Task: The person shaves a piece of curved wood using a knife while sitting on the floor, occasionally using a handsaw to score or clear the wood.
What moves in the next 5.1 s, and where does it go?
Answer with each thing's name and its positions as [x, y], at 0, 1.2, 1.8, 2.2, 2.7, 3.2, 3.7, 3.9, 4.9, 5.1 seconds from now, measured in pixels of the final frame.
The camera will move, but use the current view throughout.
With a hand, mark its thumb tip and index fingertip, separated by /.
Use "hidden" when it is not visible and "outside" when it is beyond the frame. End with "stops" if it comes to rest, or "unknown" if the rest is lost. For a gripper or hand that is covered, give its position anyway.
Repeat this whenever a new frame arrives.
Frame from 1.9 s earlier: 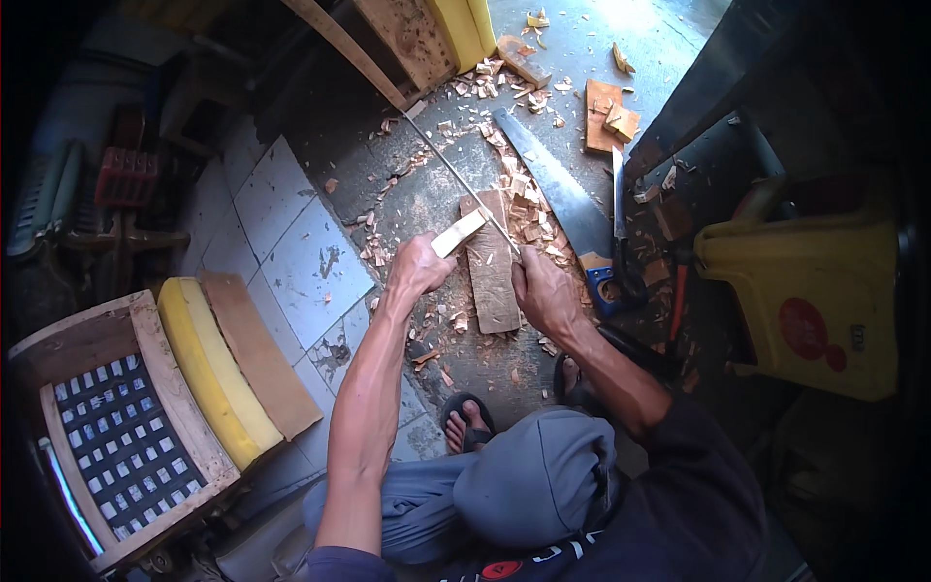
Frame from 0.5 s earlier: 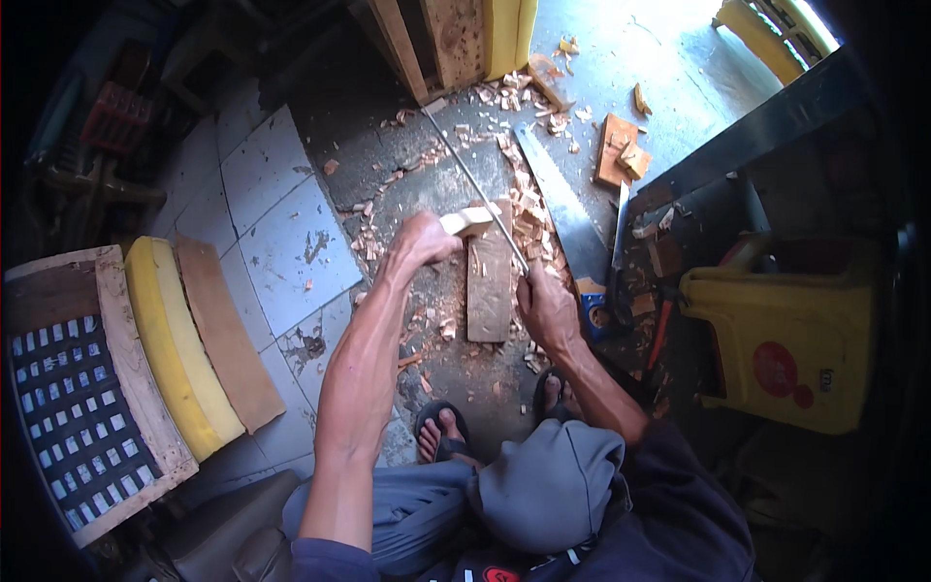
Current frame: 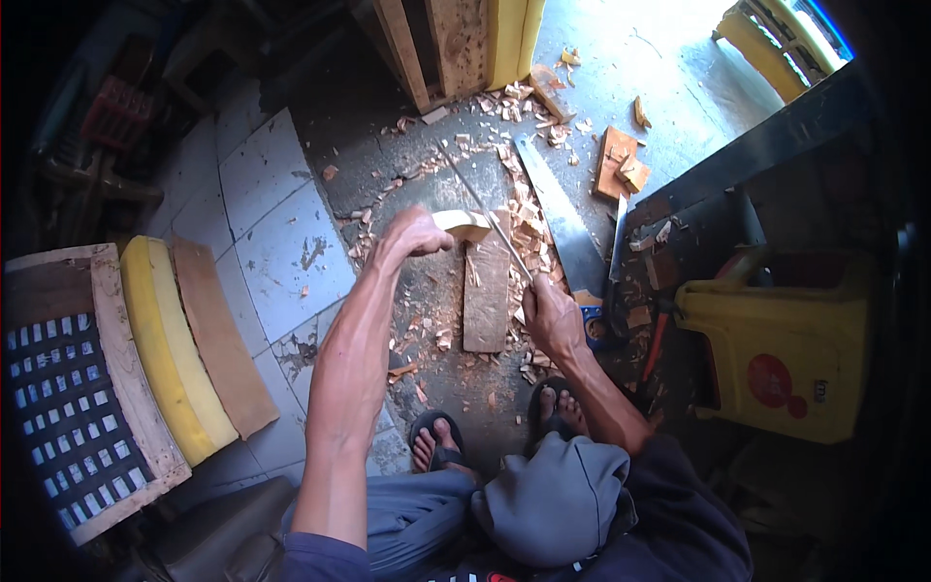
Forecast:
curved piece of wood: [458, 224] [464, 228] [465, 229] [475, 265] [472, 276] [471, 332] [477, 355] stops
long knife with wooden handle: [489, 217] [511, 227] [491, 222] [504, 251] [503, 259] [448, 278] [470, 320] [473, 322] [481, 333] [469, 327]
left hand: [443, 244]/[429, 238] [448, 251]/[430, 245] [447, 256]/[434, 247] [447, 285]/[449, 269] [444, 295]/[446, 274] [452, 358]/[442, 344] [460, 377]/[452, 370] [465, 381]/[450, 366] [461, 378]/[449, 365] [455, 370]/[449, 362]
right hand: [529, 290]/[539, 292] [533, 289]/[541, 288] [521, 288]/[532, 287] [534, 301]/[544, 296] [530, 311]/[538, 306] [510, 331]/[509, 313] [510, 353]/[516, 349] [508, 353]/[513, 346] [517, 353]/[520, 350] [516, 359]/[519, 354]

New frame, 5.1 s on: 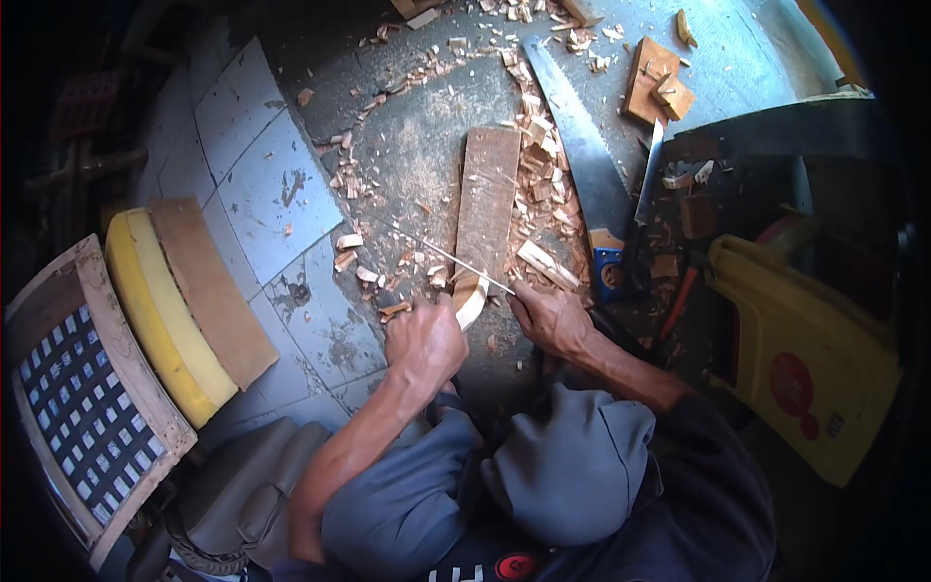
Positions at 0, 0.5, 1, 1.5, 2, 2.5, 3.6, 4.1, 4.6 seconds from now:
curved piece of wood: [468, 300] [467, 170] [468, 148] [469, 146] [468, 147] [465, 149] [467, 162] stops
long knife with wooden handle: [463, 263] [484, 125] [498, 133] [503, 137] [506, 141] [499, 132] [488, 120] stops
left hand: [443, 317]/[437, 306] [424, 175]/[423, 175] [429, 145]/[431, 142] [425, 134]/[425, 144] [429, 147]/[429, 142] [425, 151]/[426, 148] [432, 163]/[430, 160] [432, 168]/[430, 165] [427, 171]/[425, 166]
right hand: [514, 302]/[519, 295] [523, 217]/[526, 205] [526, 220]/[529, 208] [529, 219]/[534, 215] [534, 222]/[540, 222] [526, 214]/[531, 211] stops

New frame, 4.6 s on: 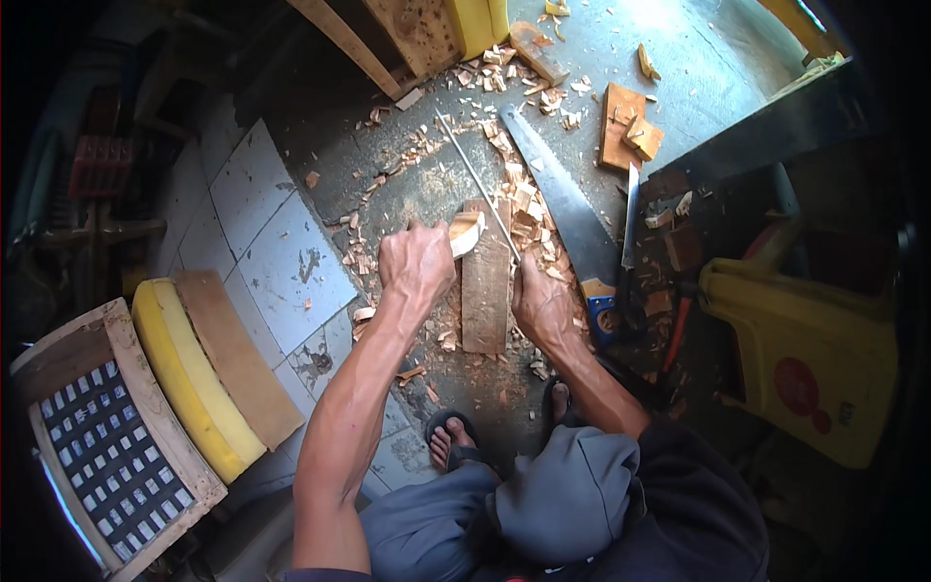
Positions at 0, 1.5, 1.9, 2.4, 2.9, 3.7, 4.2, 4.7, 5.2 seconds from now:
curved piece of wood: [463, 234] [463, 236] [458, 237] [457, 237] [457, 239] [453, 244] [453, 245] [454, 237] [439, 272]
long knife with wooden handle: [480, 189] [494, 208] [457, 189] [459, 188] [494, 216] [486, 231] [474, 221] [462, 194] [500, 222]
left hand: [429, 247]/[428, 242] [466, 259]/[450, 268] [461, 262]/[445, 276] [460, 260]/[444, 277] [464, 265]/[442, 277] [456, 270]/[440, 281] [457, 267]/[439, 273] [455, 264]/[438, 274] [432, 296]/[459, 298]
right hand: [522, 275]/[524, 270] [530, 274]/[534, 272] [517, 282]/[519, 271] [515, 277]/[519, 273] [524, 283]/[528, 277] [522, 280]/[526, 276] [521, 279]/[522, 270] [525, 281]/[525, 264] [545, 279]/[552, 247]

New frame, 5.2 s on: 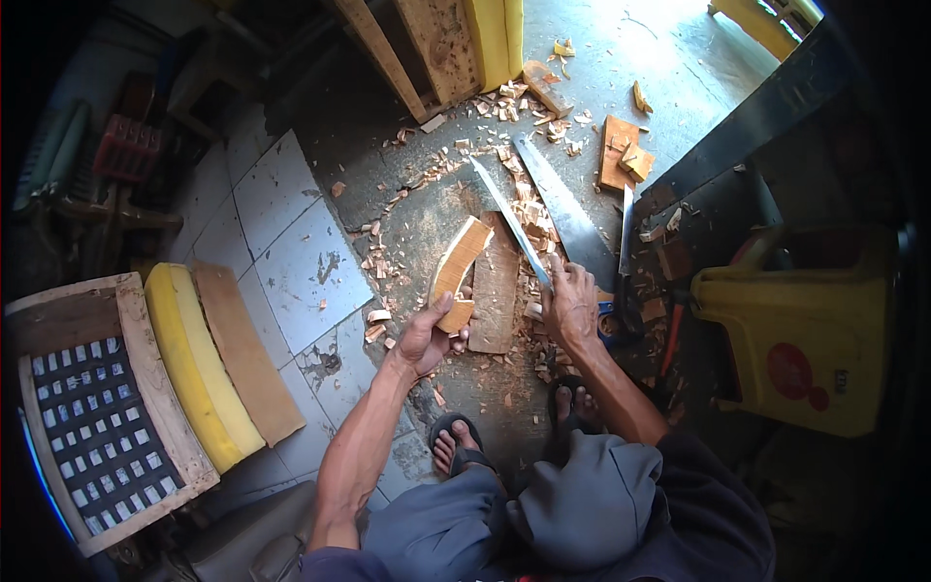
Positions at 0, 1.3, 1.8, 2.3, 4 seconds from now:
curved piece of wood: [455, 272] [563, 327] [526, 339] [508, 338] [480, 372]
long knife with wooden handle: [514, 226] [481, 287] [481, 287] [481, 287] [423, 326]
left hand: [449, 292]/[471, 299] [512, 354]/[509, 350] [512, 369]/[510, 338] [510, 359]/[509, 350] [462, 350]/[481, 335]
right hand: [549, 287]/[556, 258] [572, 308]/[549, 293] [531, 334]/[495, 311] [500, 356]/[511, 336] [482, 383]/[495, 356]

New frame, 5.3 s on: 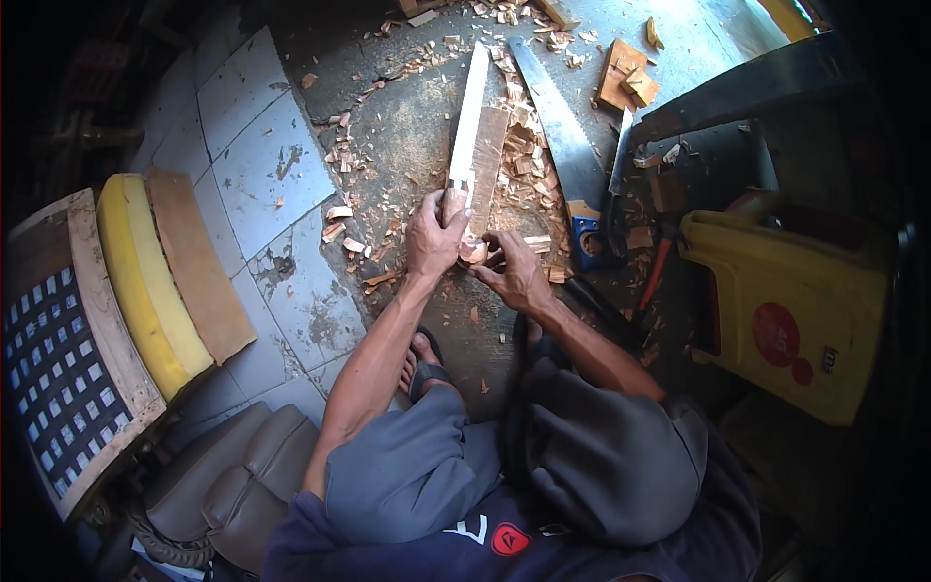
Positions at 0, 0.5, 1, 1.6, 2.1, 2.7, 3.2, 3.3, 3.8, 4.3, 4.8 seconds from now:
long knife with wooden handle: [465, 134] [453, 139] [453, 138] [450, 138] [449, 136] [445, 140] [442, 141] [438, 140] [450, 141] [449, 141] [456, 133]
right hand: [475, 270]/[485, 237] [478, 272]/[488, 239] [477, 274]/[491, 234] [508, 299]/[509, 281] [509, 285]/[511, 270] [508, 283]/[511, 271] [507, 281]/[511, 271] [505, 281]/[509, 271] [475, 272]/[483, 233] [475, 269]/[483, 231] [511, 294]/[515, 267]

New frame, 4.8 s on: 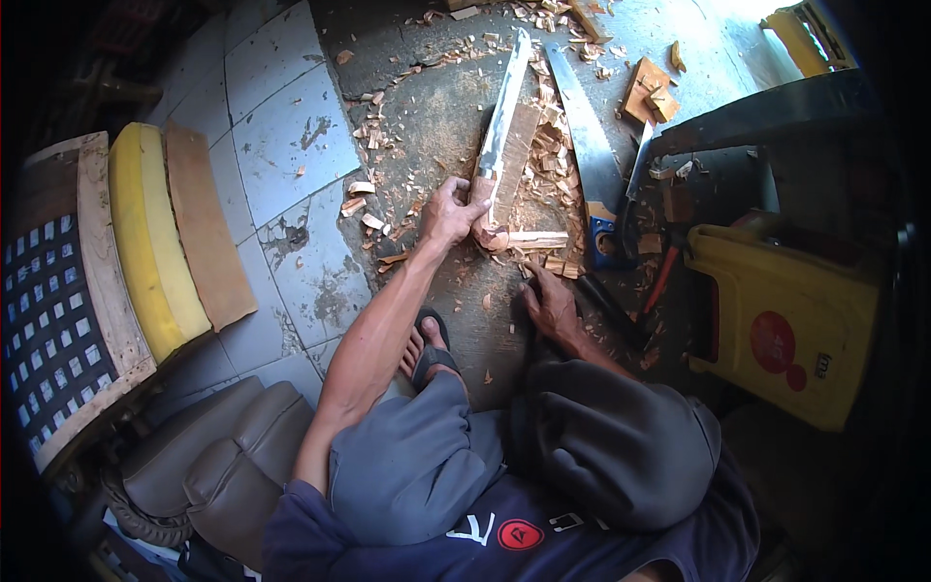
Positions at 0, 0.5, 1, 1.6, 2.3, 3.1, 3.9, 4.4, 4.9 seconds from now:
right hand: [524, 287]/[530, 261] [524, 272]/[529, 256] stops

